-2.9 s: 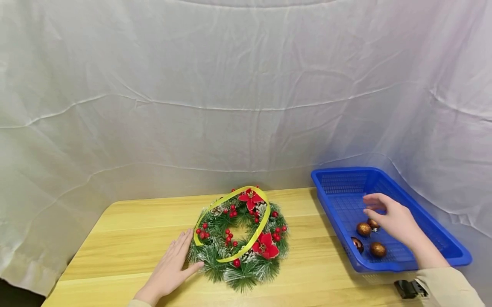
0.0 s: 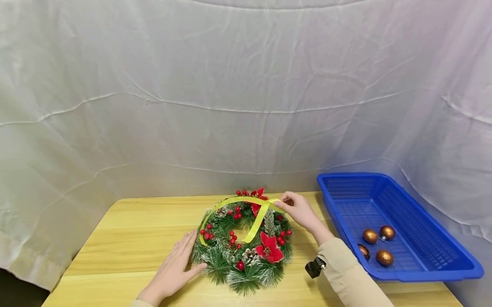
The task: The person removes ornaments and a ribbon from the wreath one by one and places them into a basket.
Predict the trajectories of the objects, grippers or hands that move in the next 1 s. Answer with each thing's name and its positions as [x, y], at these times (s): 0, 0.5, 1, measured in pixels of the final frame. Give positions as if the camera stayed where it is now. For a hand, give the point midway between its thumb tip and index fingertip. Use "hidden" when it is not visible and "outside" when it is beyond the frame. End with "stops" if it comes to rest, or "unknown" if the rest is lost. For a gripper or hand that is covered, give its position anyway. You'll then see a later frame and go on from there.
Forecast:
yellow ribbon: [263, 203] [258, 202] [251, 197]
right hand: [278, 204] [264, 203] [260, 201]

